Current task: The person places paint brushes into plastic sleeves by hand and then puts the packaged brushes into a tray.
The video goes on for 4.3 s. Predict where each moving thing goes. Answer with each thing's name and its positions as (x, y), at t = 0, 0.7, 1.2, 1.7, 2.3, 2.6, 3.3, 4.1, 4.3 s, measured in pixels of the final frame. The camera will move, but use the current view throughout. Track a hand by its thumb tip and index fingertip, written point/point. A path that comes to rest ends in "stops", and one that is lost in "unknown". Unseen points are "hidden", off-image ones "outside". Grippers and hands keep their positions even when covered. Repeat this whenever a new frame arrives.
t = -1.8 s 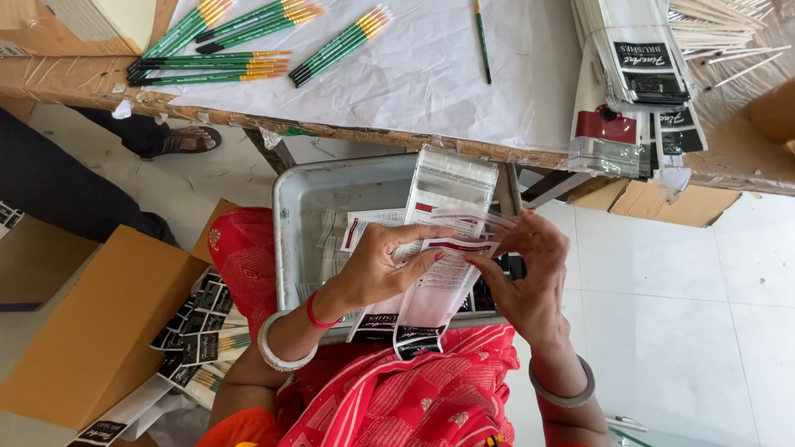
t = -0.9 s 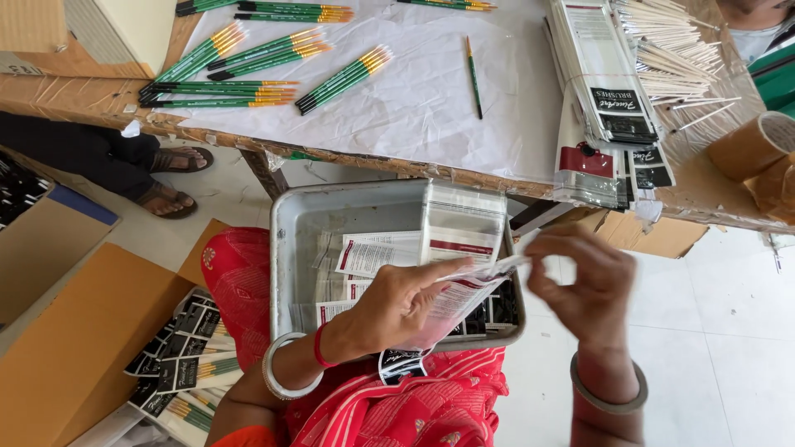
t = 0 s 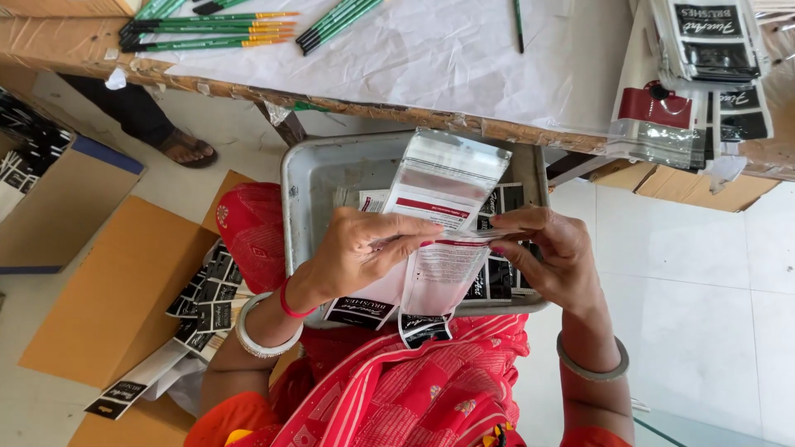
clear printed brush sleeve: (437, 283) (436, 277) (694, 136) (569, 7) stops
clear printed brush sleeve: hidden hidden hidden (416, 227) (422, 242) (421, 228) (408, 205) (446, 232) (463, 210)
stack of empty plastic sleeves: (429, 209) (425, 202) (361, 207) (416, 206) (372, 207) (375, 189) (362, 156) (460, 154) (463, 147)
bunch of green paint brushes: (335, 21) (335, 21) (335, 21) (335, 21) (335, 21) (335, 21) outside (483, 170) hidden
left hand: (424, 242)/(435, 226) (419, 244)/(408, 234) (378, 229)/(366, 213) (423, 198)/(422, 162) (404, 244)/(397, 223) (398, 221)/(391, 213) (391, 198)/(382, 180) (457, 206)/(449, 186) (462, 206)/(454, 187)
right hand: (497, 246)/(500, 225) (497, 237)/(492, 234) (710, 134)/(736, 121) (437, 217)/(449, 148) (406, 163)/(414, 184) (379, 19)/outside outside (597, 75)/outside (560, 174)/(573, 104)

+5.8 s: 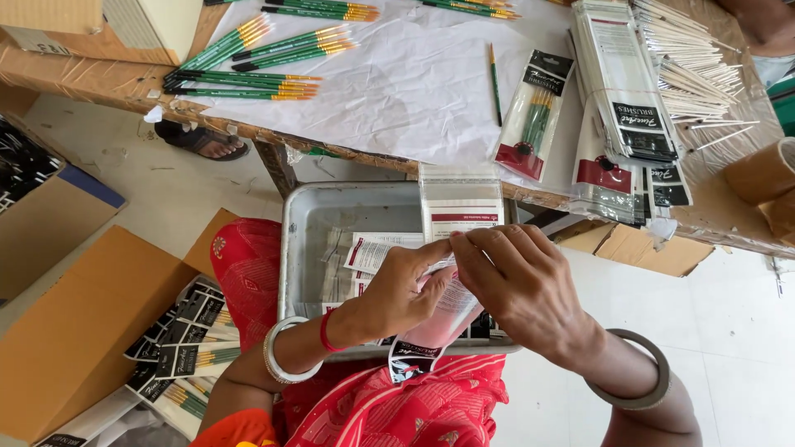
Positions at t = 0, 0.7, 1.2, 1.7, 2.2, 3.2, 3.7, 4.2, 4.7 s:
clear printed brush sleeve: (437, 317) (438, 319) (433, 330) (431, 323) (529, 126) (537, 116) stops
clear printed brush sleeve: hidden hidden hidden hidden (394, 250) (393, 288) (379, 273) (400, 273) (452, 266)
stack of empty plastic sleeves: (460, 221) (452, 238) (449, 259) (424, 236) (395, 231) (363, 246) (345, 231) (356, 222) (450, 183)
bunch of green paint brushes: (245, 84) (245, 84) (245, 84) (245, 84) (245, 84) (245, 84) (246, 91) (451, 27) (635, 185)
left hand: (449, 273)/(469, 247) (451, 270)/(471, 240) (423, 291)/(446, 281) (422, 279)/(419, 269) (407, 235)/(397, 190) (375, 287)/(374, 271) (356, 271)/(359, 256) (366, 264)/(367, 256) (445, 245)/(461, 219)
right hand: (464, 265)/(459, 236) (516, 287)/(516, 263) (501, 291)/(496, 292) (455, 300)/(468, 242) (591, 160)/(563, 142) (304, 111)/(296, 95) (257, 114)/(264, 88) (454, 27)/(449, 59) (531, 178)/(528, 212)

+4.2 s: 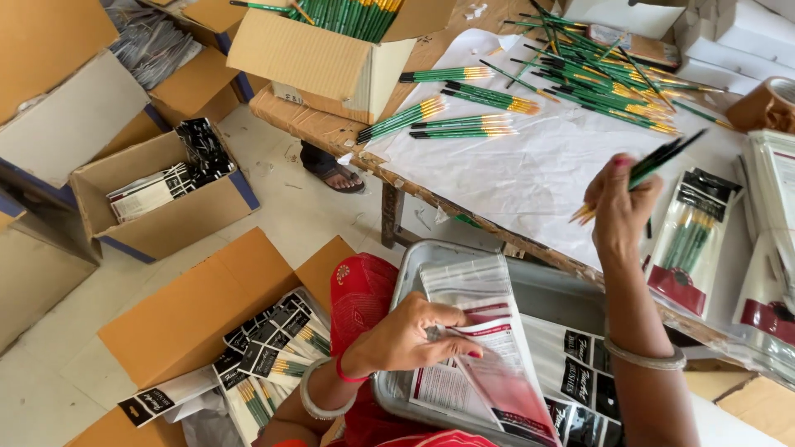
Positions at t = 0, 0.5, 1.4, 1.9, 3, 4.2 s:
clear printed brush sleeve: (507, 379) (539, 373) (536, 394) (514, 405) (520, 435) (514, 426)
stack of empty plastic sleeves: (475, 310) (589, 311) (601, 334) (570, 339) (570, 353) (560, 357)
bunch of green paint brushes: (640, 174) outside hidden hidden hidden hidden
left hand: (475, 356)/(476, 347) (565, 370)/(592, 351) (590, 385)/(613, 346) (571, 372)/(586, 357) (558, 389)/(585, 368) (545, 393)/(545, 383)
right hand: (628, 160)/(610, 184) (736, 382)/(703, 398) (542, 416)/(542, 401) (553, 416)/(539, 410) outside/(763, 439) (587, 415)/(600, 411)

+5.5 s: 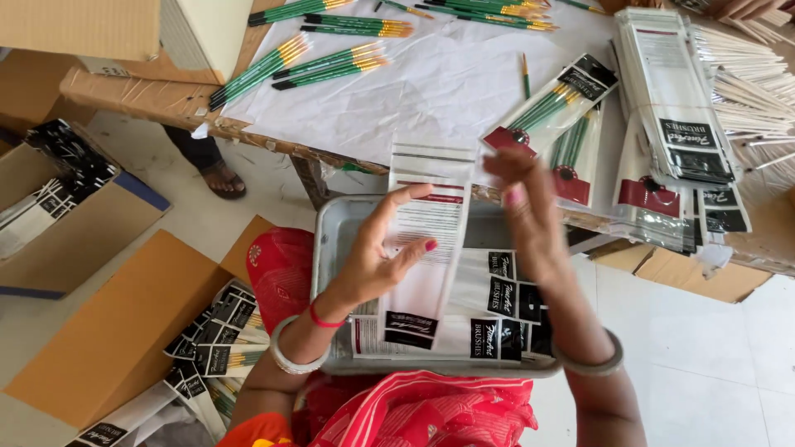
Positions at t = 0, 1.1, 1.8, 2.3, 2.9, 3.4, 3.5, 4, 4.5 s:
clear printed brush sleeve: (422, 255) (405, 263) (434, 258) (451, 283) (469, 290) (449, 323) (445, 327) (442, 340) (460, 333)
stack of empty plastic sleeves: (425, 238) (352, 203) (386, 172) (462, 181) (481, 195) (487, 219) (488, 226) (499, 253) (481, 244)
bunch of green paint brushes: (328, 66) (326, 52) (545, 89) (517, 179) hidden hidden hidden hidden hidden
left hand: (434, 243)/(433, 196) (364, 238)/(373, 225) (400, 222)/(400, 194) (462, 233)/(462, 214) (478, 253)/(484, 209) (478, 278)/(493, 238) (475, 286)/(493, 253) (458, 299)/(485, 288) (473, 280)/(488, 271)
right hand: (510, 185)/(498, 157) (340, 74)/(325, 49) (526, 74)/(517, 137) (565, 98)/(552, 86) (462, 293)/(459, 280) (455, 321)/(452, 297) (454, 328)/(453, 304) (476, 316)/(478, 290) (532, 288)/(544, 282)

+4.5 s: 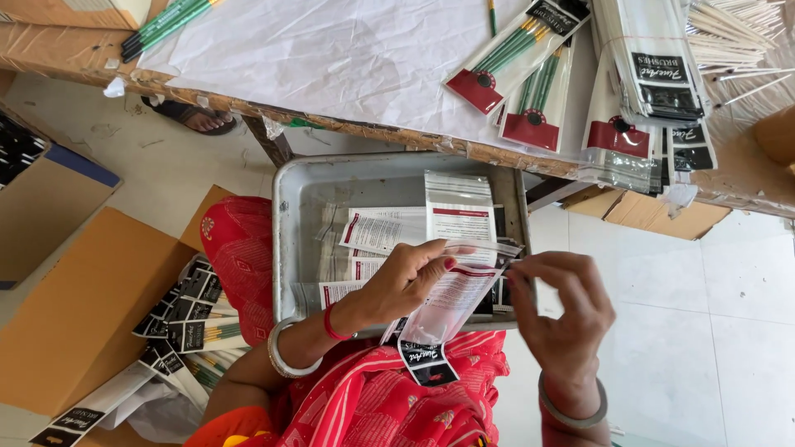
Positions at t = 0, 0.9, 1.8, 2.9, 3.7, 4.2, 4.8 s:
clear printed brush sleeve: (445, 310) (442, 320) (427, 316) (540, 46) stops
clear printed brush sleeve: hidden hidden hidden (393, 207) (366, 193) (371, 188) (442, 192)
stack of empty plastic sleeves: (460, 223) (455, 235) (437, 233) (387, 157) (317, 160) (306, 156) (400, 129)
bunch of green paint brushes: (168, 24) (168, 24) (168, 24) (168, 24) (168, 24) outside (620, 19)
left hand: (453, 262)/(468, 250) (452, 274)/(475, 254) (419, 278)/(429, 270) (389, 193)/(383, 153) (334, 194)/(342, 181) (327, 192)/(336, 184) (414, 174)/(411, 138)
right hand: (514, 269)/(527, 263) (562, 274)/(553, 255) (478, 280)/(483, 272) (414, 142)/(416, 163) (223, 22)/outside (218, 1)/outside (630, 38)/(570, 112)

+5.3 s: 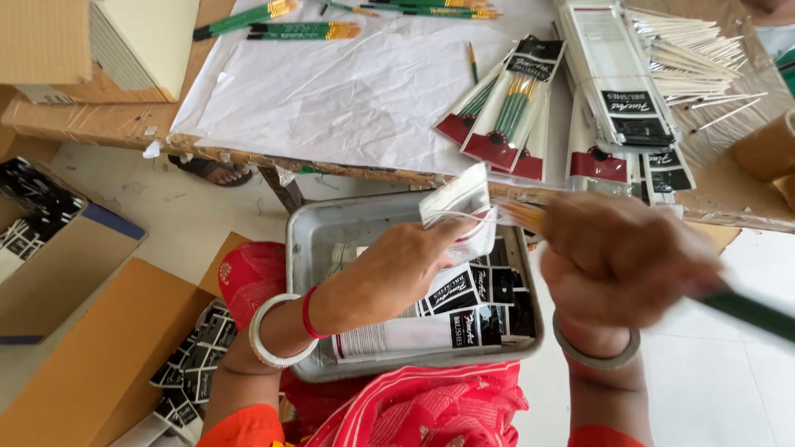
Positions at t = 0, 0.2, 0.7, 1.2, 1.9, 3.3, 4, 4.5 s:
clear printed brush sleeve: (457, 255) (462, 261) (471, 269) (482, 281) (447, 314) (442, 328) (443, 323) (548, 137)
stack of empty plastic sleeves: (455, 209) (460, 211) (472, 214) (487, 221) (444, 234) (421, 254) (425, 252) (397, 260)
bunch of green paint brushes: (671, 276) (557, 286) (518, 235) hidden hidden hidden hidden (549, 136)
left hand: (456, 260)/(477, 222) (443, 257)/(460, 238) (466, 268)/(460, 246) (482, 283)/(465, 264) (450, 251)/(469, 249) (429, 282)/(440, 267) (421, 294)/(419, 281) (412, 252)/(409, 208)
right hand: (659, 232)/(593, 255) outside/(677, 365) (616, 128)/(559, 138) (458, 314)/(458, 296) (496, 286)/(491, 286) (495, 285)/(496, 284) (475, 286)/(484, 263) (589, 175)/(572, 160)

